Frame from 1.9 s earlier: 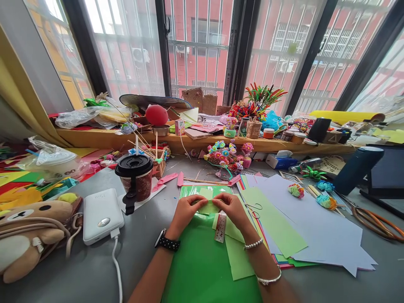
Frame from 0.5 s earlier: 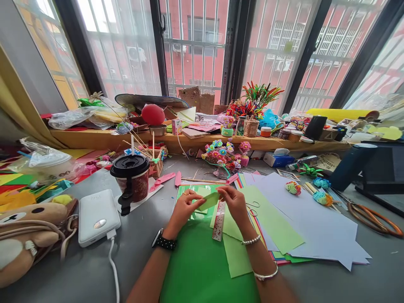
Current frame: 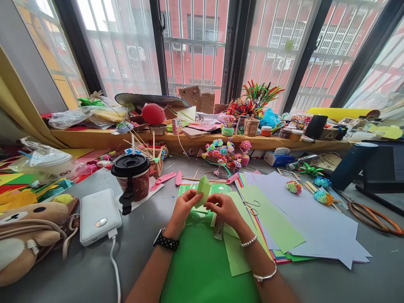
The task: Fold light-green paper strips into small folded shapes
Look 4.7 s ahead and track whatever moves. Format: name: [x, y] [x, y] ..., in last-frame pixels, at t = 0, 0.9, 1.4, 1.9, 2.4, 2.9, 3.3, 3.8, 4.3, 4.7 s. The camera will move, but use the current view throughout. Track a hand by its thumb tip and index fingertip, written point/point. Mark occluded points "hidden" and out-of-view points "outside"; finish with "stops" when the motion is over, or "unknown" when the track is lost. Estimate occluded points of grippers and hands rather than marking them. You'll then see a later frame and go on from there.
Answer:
small light-green folded paper: [203, 191] [206, 197] [206, 196] [206, 197] [204, 199] [207, 197] stops
right hand: [205, 205]/[204, 205] [211, 198]/[211, 200] [214, 196]/[212, 193] [214, 196]/[211, 194] [213, 199]/[209, 195] [212, 193]/[208, 194] [212, 195]/[209, 197] [213, 194]/[211, 197] [217, 191]/[213, 192] [216, 193]/[213, 192]

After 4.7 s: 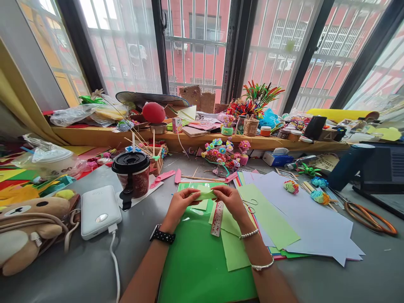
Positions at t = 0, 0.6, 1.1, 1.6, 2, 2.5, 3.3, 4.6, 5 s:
small light-green folded paper: [206, 194] [206, 195] [207, 196] [206, 198] [207, 197] [208, 197] [208, 205] [202, 198] [202, 196]
left hand: [201, 194]/[201, 192] [202, 194]/[202, 192] [204, 195]/[203, 194] [205, 197]/[203, 196] [204, 197]/[203, 196] [204, 197]/[202, 195] [207, 200]/[199, 184] [201, 194]/[192, 181] [204, 195]/[195, 183]
right hand: [214, 191]/[211, 190] [213, 190]/[210, 192] [212, 191]/[211, 192] [210, 194]/[209, 196] [211, 192]/[211, 195] [212, 191]/[212, 195] [209, 195]/[209, 199] [206, 201]/[206, 205] [205, 200]/[205, 205]

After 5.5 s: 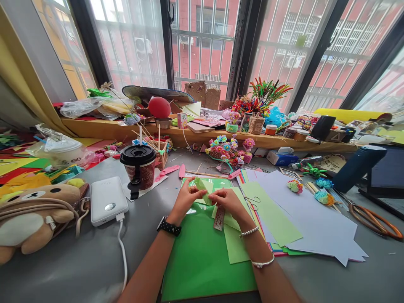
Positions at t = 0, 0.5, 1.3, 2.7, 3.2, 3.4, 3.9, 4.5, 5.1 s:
right hand: [209, 196]/[208, 201] [210, 195]/[207, 193] [210, 191]/[208, 193] [211, 192]/[209, 192] [213, 193]/[209, 193] [213, 192]/[209, 193] [211, 190]/[208, 195] [208, 196]/[207, 197] [213, 193]/[213, 195]

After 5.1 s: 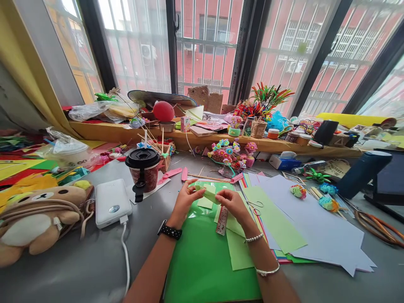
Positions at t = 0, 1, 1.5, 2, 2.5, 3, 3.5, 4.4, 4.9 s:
left hand: [206, 190]/[199, 180] [209, 191]/[202, 182] [208, 191]/[201, 183] [208, 190]/[200, 182] [207, 190]/[200, 182] [205, 188]/[200, 183] [202, 186]/[201, 191] [208, 193]/[203, 184] [215, 196]/[214, 191]
right hand: [216, 196]/[216, 199] [220, 189]/[218, 190] [221, 187]/[219, 190] [224, 186]/[220, 189] [220, 191]/[217, 188] [219, 191]/[217, 193] [211, 204]/[217, 206] [219, 192]/[218, 194] [217, 191]/[216, 194]

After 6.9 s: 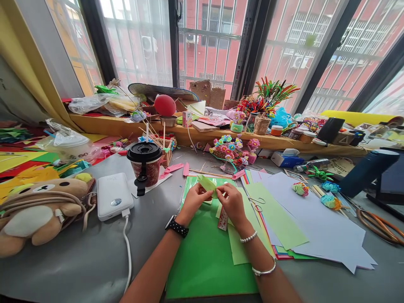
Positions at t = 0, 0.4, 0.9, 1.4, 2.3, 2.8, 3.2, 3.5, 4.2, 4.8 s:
small light-green folded paper: [208, 184] [204, 182] [203, 184] [206, 186] [206, 188] [213, 193] [213, 195] [213, 193] stops
left hand: [215, 191]/[212, 186] [213, 188]/[210, 184] [209, 184]/[210, 184] [212, 187]/[213, 185] [210, 186]/[210, 185] [212, 190]/[212, 188] [214, 192]/[215, 194] [213, 191]/[214, 194] [215, 193]/[213, 196] [213, 190]/[211, 192]
right hand: [218, 190]/[215, 191] [217, 193]/[210, 183] [217, 193]/[209, 185] [216, 188]/[215, 192] [215, 190]/[213, 191] [215, 193]/[216, 195] [214, 194]/[214, 196] [215, 193]/[216, 196] [217, 192]/[217, 194] [220, 186]/[216, 190]

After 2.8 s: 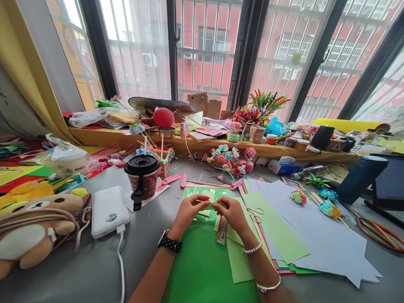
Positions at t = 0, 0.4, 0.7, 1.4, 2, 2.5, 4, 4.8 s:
left hand: [210, 202]/[210, 200] [212, 204]/[213, 205] [211, 203]/[212, 205] [213, 205]/[212, 207] [211, 202]/[210, 203] [208, 202]/[210, 198] [205, 196]/[203, 197] [209, 199]/[208, 200]
right hand: [213, 204]/[214, 207] [213, 206]/[212, 208] [213, 205]/[214, 207] [215, 204]/[216, 206] [218, 198]/[215, 201] [219, 200]/[217, 197] [212, 207]/[211, 211] [212, 207]/[210, 205]

